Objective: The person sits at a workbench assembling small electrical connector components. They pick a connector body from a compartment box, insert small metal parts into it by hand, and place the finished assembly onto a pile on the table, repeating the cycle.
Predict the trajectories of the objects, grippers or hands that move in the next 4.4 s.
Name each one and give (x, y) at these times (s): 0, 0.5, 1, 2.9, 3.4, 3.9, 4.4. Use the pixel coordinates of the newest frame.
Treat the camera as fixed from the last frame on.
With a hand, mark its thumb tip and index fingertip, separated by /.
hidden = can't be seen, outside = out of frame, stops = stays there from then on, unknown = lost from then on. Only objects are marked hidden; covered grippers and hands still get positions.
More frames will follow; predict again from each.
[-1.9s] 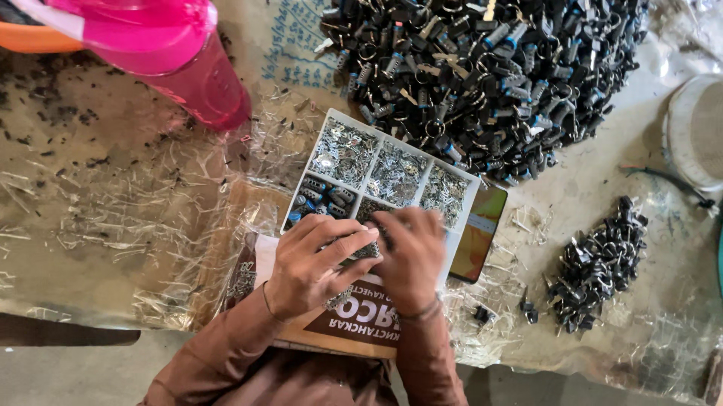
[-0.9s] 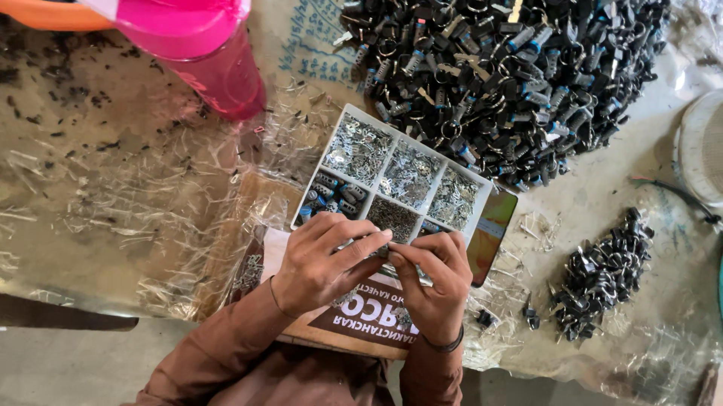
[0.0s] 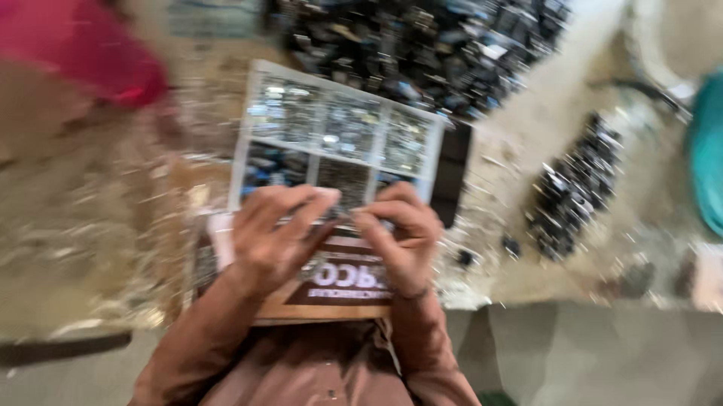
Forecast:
grey lock cylinder with blue cap: (337, 212) (337, 211) (335, 221) (255, 349) (272, 303) (286, 273) (288, 278)
left hand: (335, 216)/(329, 193) (338, 221)/(335, 190) (342, 231)/(336, 205) (272, 358)/(235, 333) (281, 319)/(256, 289) (295, 295)/(276, 265) (296, 299)/(280, 266)
right hand: (356, 219)/(359, 209) (353, 213)/(356, 204) (374, 225)/(382, 213) outside (467, 248)/(473, 238) (447, 223)/(457, 217) (382, 229)/(388, 217)

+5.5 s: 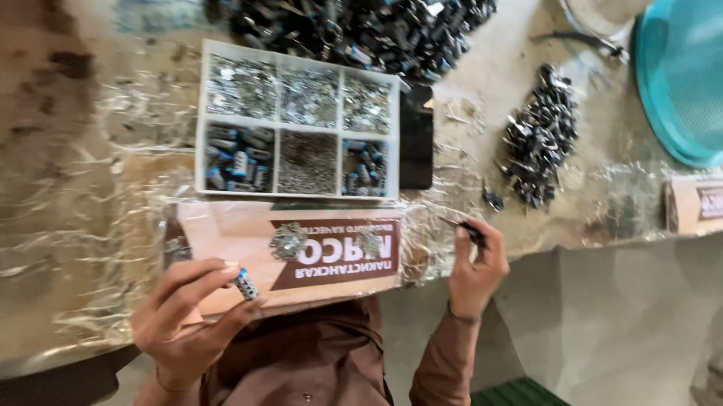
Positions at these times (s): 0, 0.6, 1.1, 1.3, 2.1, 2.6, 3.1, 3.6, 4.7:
grey lock cylinder with blue cap: (245, 284) (345, 310) (103, 341) (124, 333) (304, 318) (325, 321) (307, 309) (327, 315) (337, 316)
black-headed keys on a ring: (470, 231) (441, 221) stops
left hand: (261, 294)/(230, 269) (351, 327)/(340, 295) (142, 342)/(79, 330) (153, 338)/(96, 326) (307, 336)/(293, 303) (328, 339)/(321, 310) (314, 324)/(298, 293) (331, 328)/(321, 298) (337, 331)/(337, 304)
right hand: (456, 227)/(465, 220) (412, 283)/(414, 268) (215, 305)/(211, 262) (239, 307)/(237, 259) (311, 308)/(316, 302) (335, 332)/(338, 311) (351, 302)/(372, 277) (364, 325)/(366, 316) (346, 324)/(356, 308)

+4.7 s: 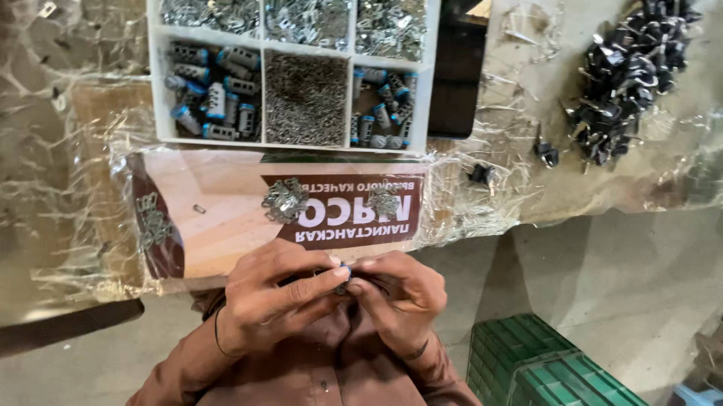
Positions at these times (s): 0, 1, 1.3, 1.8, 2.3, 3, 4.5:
grey lock cylinder with blue cap: (342, 281) (253, 264) (283, 276) (333, 287) (333, 291) (332, 285) (343, 291)
left hand: (342, 295)/(341, 270) (268, 277)/(236, 248) (293, 290)/(271, 259) (329, 303)/(327, 272) (334, 305)/(330, 276) (335, 301)/(329, 272) (342, 306)/(337, 274)
right hand: (354, 283)/(366, 268) (315, 265)/(346, 217) (329, 277)/(330, 254) (363, 280)/(369, 280) (345, 290)/(356, 286) (368, 251)/(400, 225) (359, 294)/(363, 286)

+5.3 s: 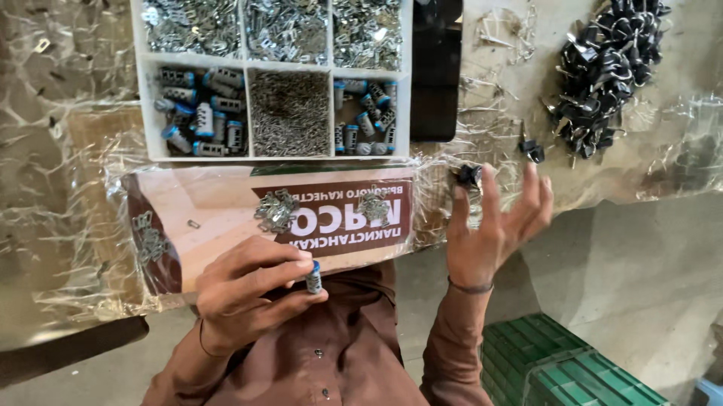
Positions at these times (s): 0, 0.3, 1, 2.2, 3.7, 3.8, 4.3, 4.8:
grey lock cylinder with blue cap: (314, 277) (312, 269) (315, 292) hidden (297, 278) (293, 278) (115, 291) (185, 277)
left hand: (321, 296)/(305, 263) (319, 285)/(301, 256) (313, 308)/(299, 278) (270, 277)/(247, 244) (302, 291)/(283, 268) (297, 295)/(277, 270) (143, 300)/(84, 284) (255, 254)/(235, 226)
right hand: (458, 191)/(479, 176) (467, 186)/(480, 173) (322, 276)/(322, 260) (340, 203)/(343, 189) (333, 269)/(333, 254) (332, 263)/(331, 241) (190, 242)/(178, 191) (311, 218)/(315, 208)

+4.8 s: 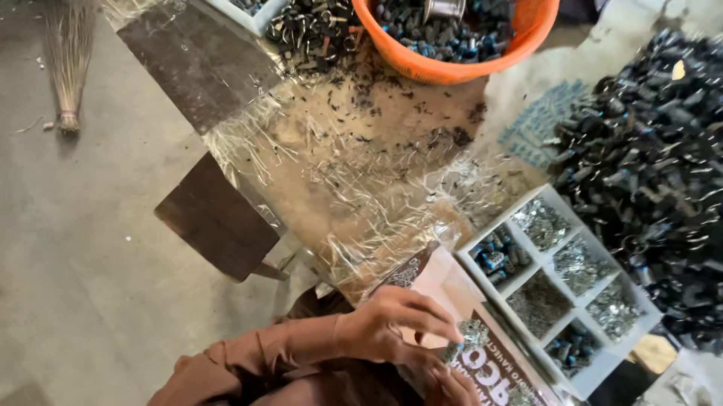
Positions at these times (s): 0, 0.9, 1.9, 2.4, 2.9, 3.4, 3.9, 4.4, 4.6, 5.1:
grey lock cylinder with blue cap: (406, 330) (465, 393) outside outside outside outside outside (478, 401) outside outside
left hand: (438, 360)/(453, 337) outside/(470, 378) outside/(476, 395) outside/(481, 394) outside/(482, 395) outside/(474, 404) outside (467, 395)/(483, 391) outside/(489, 405) outside/(484, 403)
right hand: (432, 364)/(443, 362) outside outside outside outside outside outside outside outside outside

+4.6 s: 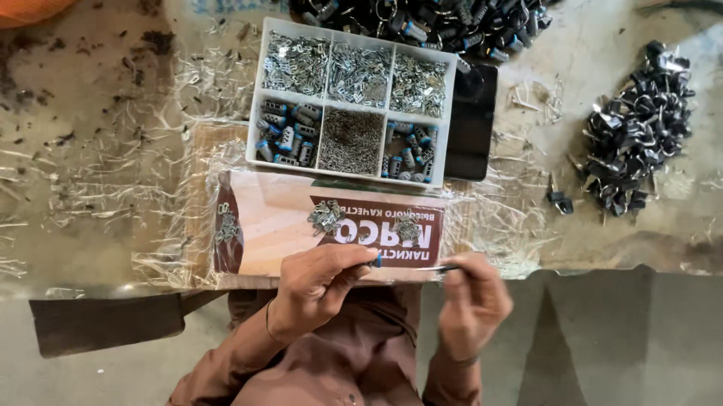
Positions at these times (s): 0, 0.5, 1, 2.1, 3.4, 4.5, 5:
grey lock cylinder with blue cap: (374, 261) (365, 265) (352, 270) outside hidden hidden hidden
black-headed keys on a ring: (447, 268) (406, 269) (377, 269) outside hidden hidden hidden
grey lock cylinder with blue cap: hidden hidden hidden hidden hidden (360, 159) (337, 125)
left hand: (365, 267)/(369, 252) (358, 272)/(360, 255) (336, 272)/(344, 258) (311, 262)/(296, 246) (353, 216)/(347, 194) (358, 171)/(352, 134) (345, 144)/(329, 98)
right hand: (457, 264)/(460, 253) (412, 269)/(418, 258) (378, 263)/(382, 254) outside (393, 146)/(398, 132) (376, 173)/(377, 156) (357, 135)/(361, 121)

